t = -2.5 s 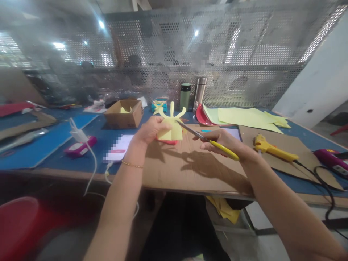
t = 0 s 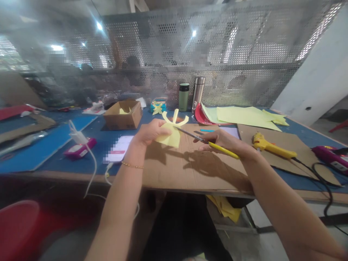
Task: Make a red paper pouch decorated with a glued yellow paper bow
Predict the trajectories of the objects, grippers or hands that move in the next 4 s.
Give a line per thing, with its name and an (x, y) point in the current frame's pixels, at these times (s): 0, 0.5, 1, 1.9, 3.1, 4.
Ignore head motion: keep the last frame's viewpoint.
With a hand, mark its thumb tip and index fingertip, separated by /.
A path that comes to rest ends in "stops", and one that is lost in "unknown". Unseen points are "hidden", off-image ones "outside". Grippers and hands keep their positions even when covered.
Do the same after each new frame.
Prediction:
scissors with red and yellow handles: (208, 143) (209, 139) (211, 131) (208, 136) (209, 138) (206, 134)
yellow paper bow cutout: (172, 130) (163, 117) (170, 116) (187, 125) (190, 127) (172, 112)
left hand: (172, 134)/(172, 133) (165, 120)/(165, 119) (173, 118)/(171, 119) (195, 128)/(195, 126) (194, 131)/(192, 130) (176, 118)/(172, 115)
right hand: (196, 151)/(196, 149) (196, 144)/(197, 143) (197, 129)/(195, 130) (193, 134)/(191, 138) (189, 136)/(191, 135) (194, 129)/(192, 133)

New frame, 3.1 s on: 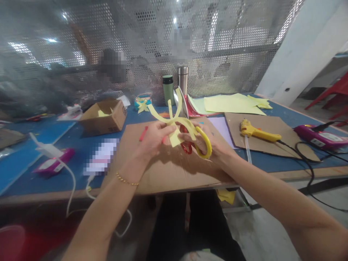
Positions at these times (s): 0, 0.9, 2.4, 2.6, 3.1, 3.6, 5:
scissors with red and yellow handles: (194, 135) (191, 130) (185, 141) (185, 142) (186, 140) (186, 139) (199, 132)
yellow paper bow cutout: (174, 125) (153, 110) (151, 111) (152, 112) (153, 112) (154, 114) (156, 115)
left hand: (179, 128)/(178, 127) (158, 116)/(154, 113) (155, 115)/(152, 115) (156, 116)/(152, 116) (156, 116)/(152, 117) (158, 118)/(155, 118) (162, 119)/(159, 117)
right hand: (173, 136)/(176, 133) (178, 126)/(177, 130) (169, 138)/(181, 145) (169, 138)/(180, 146) (169, 137)/(178, 145) (168, 136)/(175, 145) (200, 132)/(200, 130)

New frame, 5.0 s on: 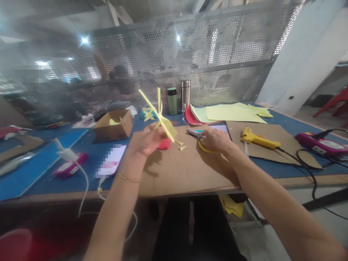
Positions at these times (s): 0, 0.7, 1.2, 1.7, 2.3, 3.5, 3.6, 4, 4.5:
scissors with red and yellow handles: (202, 139) (208, 148) (208, 148) (208, 148) (208, 148) (205, 144) (203, 141) (202, 151) (204, 163)
yellow paper bow cutout: (163, 123) (173, 123) (178, 127) (178, 141) (175, 161) (176, 164) stops
left hand: (168, 127)/(165, 125) (180, 133)/(176, 129) (179, 137)/(178, 129) (170, 126)/(168, 141) (170, 157)/(166, 160) (176, 172)/(175, 168) (176, 172)/(175, 170) (177, 177)/(177, 167) (179, 177)/(176, 163)
right hand: (203, 139)/(204, 137) (171, 125)/(175, 132) (179, 128)/(178, 131) (179, 139)/(181, 140) (187, 146)/(189, 150) (208, 145)/(209, 141) (208, 143)/(208, 138) (202, 159)/(200, 152) (203, 171)/(202, 165)

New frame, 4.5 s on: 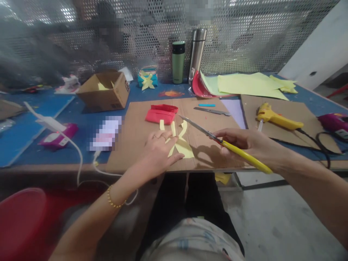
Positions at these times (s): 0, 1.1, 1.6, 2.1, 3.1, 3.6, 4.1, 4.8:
scissors with red and yellow handles: (224, 144) (246, 198) (238, 192) (231, 180) (225, 171) (226, 171) (226, 159) (216, 131)
yellow paper bow cutout: (178, 143) (182, 173) (181, 170) (181, 171) (181, 172) (181, 172) (181, 170) (153, 148)
left hand: (181, 154)/(178, 139) (174, 169)/(184, 169) (173, 168)/(180, 164) (171, 169)/(181, 164) (170, 170)/(182, 165) (170, 170)/(181, 165) (170, 169)/(180, 166) (143, 137)/(154, 134)
right hand: (214, 151)/(208, 143) (252, 215)/(231, 204) (243, 208)/(232, 204) (237, 192)/(224, 187) (227, 187)/(217, 181) (228, 187)/(217, 177) (217, 163)/(218, 157) (211, 129)/(212, 128)

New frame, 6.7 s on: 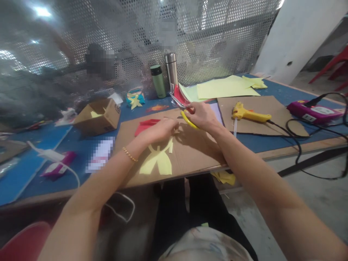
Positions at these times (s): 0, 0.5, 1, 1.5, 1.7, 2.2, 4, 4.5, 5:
scissors with red and yellow handles: (185, 112) (184, 113) (184, 113) (183, 112) (184, 115) (178, 130) (191, 119) (193, 121) (195, 122)
red paper pouch: (146, 128) (146, 128) (146, 128) (160, 142) (160, 129) (145, 132) (155, 126) (152, 129) (152, 129)
small yellow paper scraps: (177, 129) (167, 120) (169, 120) (171, 120) (145, 107) (138, 106) hidden hidden hidden
left hand: (172, 129)/(174, 133) (167, 125)/(169, 124) (170, 150)/(171, 155) (175, 124)/(178, 126) (151, 104)/(152, 104) (141, 100)/(141, 99) (148, 124)/(150, 128) (135, 115)/(137, 116) (150, 132)/(154, 133)
right hand: (184, 113)/(185, 111) (185, 113)/(185, 111) (184, 113)/(185, 112) (183, 115)/(185, 116) (182, 117)/(183, 118) (173, 128)/(173, 127) (192, 119)/(195, 116) (178, 114)/(179, 120) (169, 149)/(172, 156)

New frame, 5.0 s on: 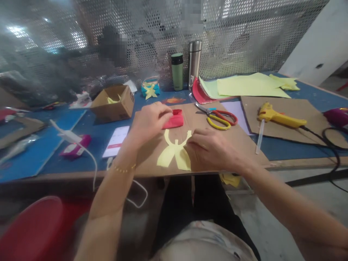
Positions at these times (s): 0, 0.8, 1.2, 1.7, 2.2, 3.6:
left hand: (172, 123)/(175, 124) (174, 171)/(180, 164) (165, 167)/(171, 164) (171, 160)/(169, 168) (168, 156)/(167, 163) (167, 143)/(167, 149)
right hand: (190, 143)/(190, 150) (187, 179)/(181, 159) (184, 177)/(183, 155) (185, 175)/(184, 151) (185, 175)/(184, 151) (183, 175)/(183, 157)

